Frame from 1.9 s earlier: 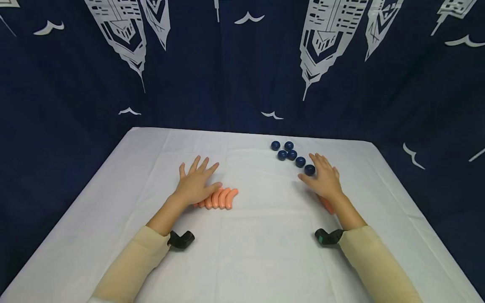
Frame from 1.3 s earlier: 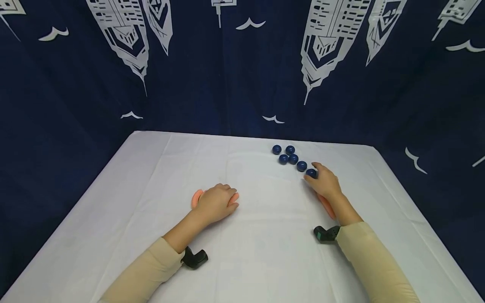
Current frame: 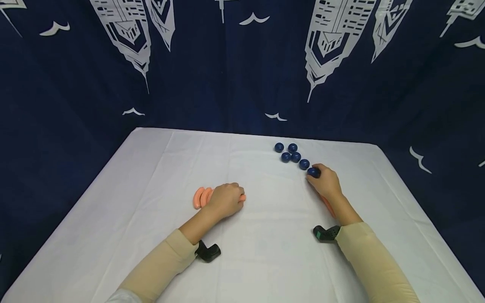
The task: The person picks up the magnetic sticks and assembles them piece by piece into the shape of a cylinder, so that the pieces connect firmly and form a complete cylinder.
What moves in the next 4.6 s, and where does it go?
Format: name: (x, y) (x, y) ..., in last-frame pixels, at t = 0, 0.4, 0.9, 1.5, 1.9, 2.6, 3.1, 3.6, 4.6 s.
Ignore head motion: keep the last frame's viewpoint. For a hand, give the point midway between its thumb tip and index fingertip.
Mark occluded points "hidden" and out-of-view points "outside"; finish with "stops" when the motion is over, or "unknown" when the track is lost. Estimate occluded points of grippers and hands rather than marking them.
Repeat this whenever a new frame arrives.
curved orange magnetic stick: (242, 198) (245, 193) (249, 188) (251, 185) (254, 184) (257, 186) stops
dark blue magnetic ball: (314, 173) (310, 171) (304, 171) (296, 173) (289, 175) (278, 180) (272, 185) stops
left hand: (245, 200) (251, 194) (255, 187) (258, 186) (261, 185) (264, 186) (265, 187) (266, 190) (270, 185)
right hand: (316, 170) (313, 170) (308, 170) (299, 172) (291, 174) (280, 180) (274, 184) (272, 187) (275, 188)

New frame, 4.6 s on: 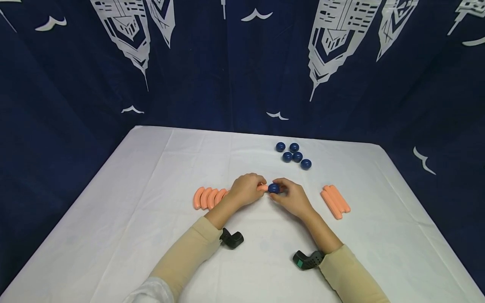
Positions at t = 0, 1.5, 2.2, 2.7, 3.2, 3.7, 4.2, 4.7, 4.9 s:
curved orange magnetic stick: hidden hidden (225, 208) (225, 208) (226, 203) (228, 204) (236, 204) (244, 203) (249, 204)
left hand: (271, 186) (274, 182) (254, 185) (239, 191) (236, 195) (235, 198) (241, 202) (250, 204) (253, 206)

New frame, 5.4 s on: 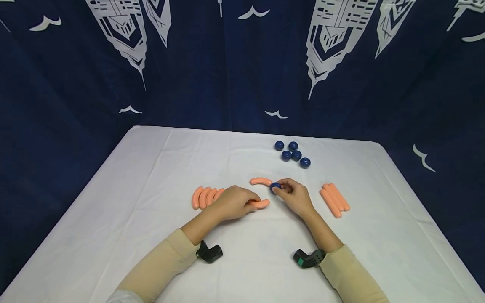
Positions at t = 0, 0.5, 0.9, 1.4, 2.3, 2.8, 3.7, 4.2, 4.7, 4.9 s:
curved orange magnetic stick: (261, 181) (261, 181) (261, 181) (261, 181) (261, 180) (261, 182) (259, 191) (258, 193) (257, 204) (258, 208)
curved orange magnetic stick: (259, 204) (265, 203) (267, 201) (268, 201) (268, 200) (272, 201) (277, 206) (282, 200) (278, 193) (279, 194)
dark blue magnetic ball: (275, 187) (276, 187) (275, 187) (275, 187) (275, 187) (276, 186) (271, 188) (268, 187) (265, 189) (264, 190)
left hand: (264, 208) (270, 207) (272, 205) (273, 204) (274, 203) (276, 207) (264, 189) (265, 192) stops

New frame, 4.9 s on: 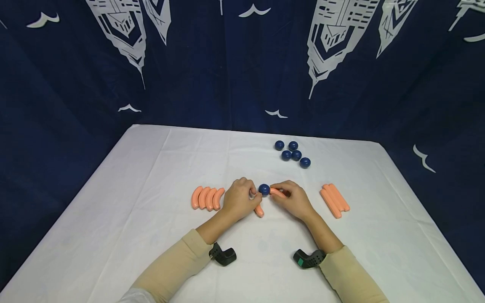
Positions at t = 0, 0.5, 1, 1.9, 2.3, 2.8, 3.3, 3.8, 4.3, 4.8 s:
curved orange magnetic stick: (258, 208) (259, 212) (264, 212) (268, 211) stops
right hand: (276, 191) (276, 192) (283, 189) (283, 187) (283, 186) (295, 174) (309, 163) stops

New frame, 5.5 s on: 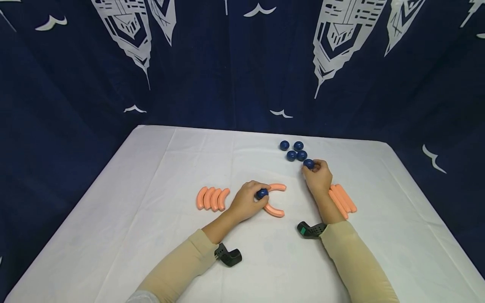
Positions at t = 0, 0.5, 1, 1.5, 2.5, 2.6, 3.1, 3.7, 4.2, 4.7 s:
dark blue magnetic ball: (308, 164) (303, 167) (291, 177) (286, 183) stops
right hand: (315, 164) (309, 167) (296, 177) (291, 184) (289, 182) (289, 181) (289, 180) (291, 178) (300, 169) (311, 159)

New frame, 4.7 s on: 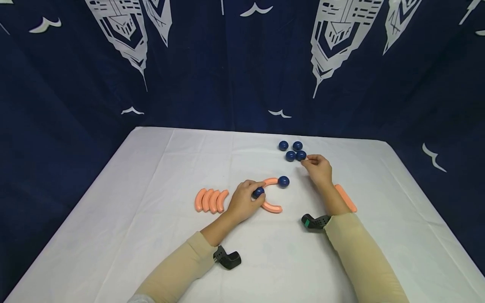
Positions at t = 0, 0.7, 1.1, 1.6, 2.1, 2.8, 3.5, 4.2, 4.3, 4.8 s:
dark blue magnetic ball: (283, 182) (283, 181) (283, 181) (283, 182) (283, 182) (282, 181) (277, 177) stops
dark blue magnetic ball: (301, 156) (301, 155) (301, 156) (303, 157) (304, 159) (299, 163) (290, 174) (284, 193) stops
right hand: (310, 159) (309, 156) (307, 155) (310, 157) (310, 159) (305, 164) (296, 175) (289, 195) stops

